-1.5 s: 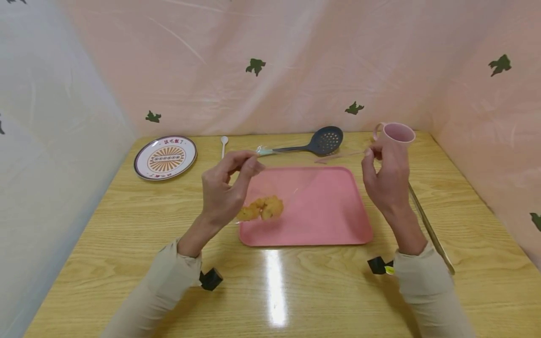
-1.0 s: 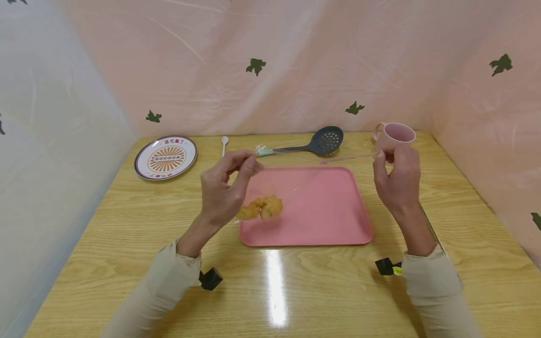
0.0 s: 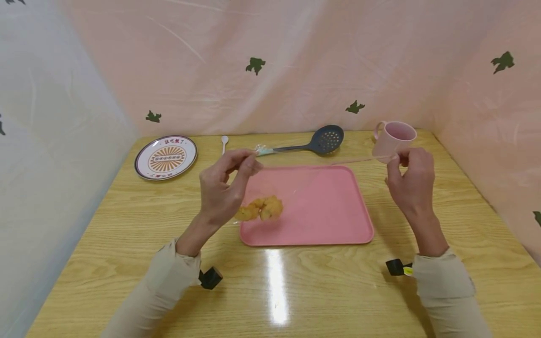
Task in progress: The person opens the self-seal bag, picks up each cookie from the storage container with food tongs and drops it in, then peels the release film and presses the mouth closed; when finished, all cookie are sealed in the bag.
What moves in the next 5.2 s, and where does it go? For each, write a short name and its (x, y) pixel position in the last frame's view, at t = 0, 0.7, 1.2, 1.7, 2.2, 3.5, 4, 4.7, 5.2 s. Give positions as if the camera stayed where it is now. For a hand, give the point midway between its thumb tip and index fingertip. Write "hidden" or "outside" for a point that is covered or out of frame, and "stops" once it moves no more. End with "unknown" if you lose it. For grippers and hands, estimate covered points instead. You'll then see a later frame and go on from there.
thin release film strip: (360, 161) (375, 170) hidden hidden hidden hidden hidden hidden hidden
right hand: (398, 157) (407, 167) (428, 173) (418, 181) (387, 191) (385, 197) (382, 196) (383, 195) (379, 200)

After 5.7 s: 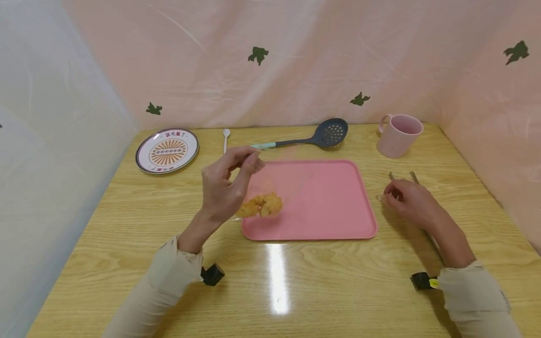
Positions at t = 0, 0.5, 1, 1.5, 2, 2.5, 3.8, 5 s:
clear self-seal bag with cookies: (269, 184) (269, 184) (269, 184) (270, 184) (271, 184) (278, 187) (290, 186) (292, 189)
left hand: (259, 156) (260, 156) (259, 156) (259, 156) (262, 157) (267, 158) (253, 153) (247, 159)
right hand: (385, 196) (389, 195) (386, 199) (389, 187) (360, 187) (321, 177) (338, 162) (344, 173)

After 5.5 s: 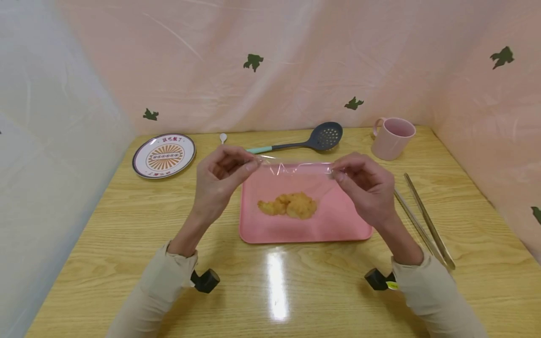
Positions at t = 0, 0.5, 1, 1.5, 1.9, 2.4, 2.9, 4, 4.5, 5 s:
clear self-seal bag with cookies: (290, 190) (290, 190) (277, 190) (280, 197) (287, 203) (282, 204) (278, 198) (282, 195) (284, 193) (285, 192)
left hand: (254, 162) (254, 159) (273, 161) (283, 173) (284, 178) (278, 179) (268, 174) (258, 168) (256, 165) (254, 164)
right hand: (337, 173) (339, 167) (313, 179) (296, 186) (293, 189) (300, 194) (312, 196) (327, 190) (330, 184) (328, 177)

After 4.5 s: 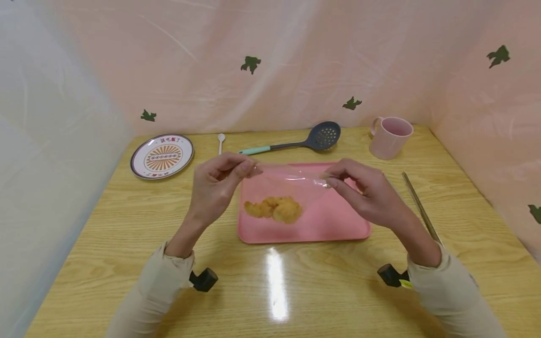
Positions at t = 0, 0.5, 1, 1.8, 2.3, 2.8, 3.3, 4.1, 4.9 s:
clear self-seal bag with cookies: (281, 193) (283, 192) (261, 192) (220, 207) (204, 215) (202, 222) (203, 216) (207, 210) (207, 207)
left hand: (254, 166) (251, 164) (226, 169) (182, 185) (162, 197) (161, 203) (169, 192) (186, 177) (186, 179)
right hand: (327, 184) (326, 177) (300, 179) (255, 192) (235, 204) (231, 207) (230, 189) (236, 178) (234, 177)

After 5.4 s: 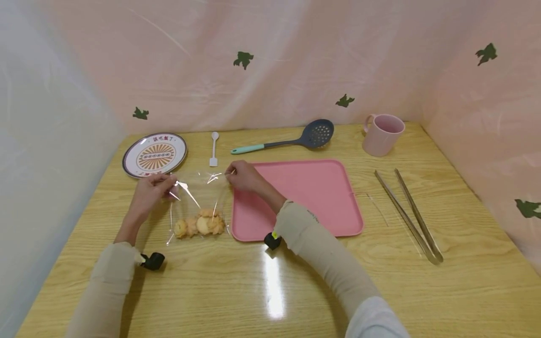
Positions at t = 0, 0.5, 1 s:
left hand: (177, 180) (175, 179) (169, 171)
right hand: (227, 176) (227, 175) (244, 166)

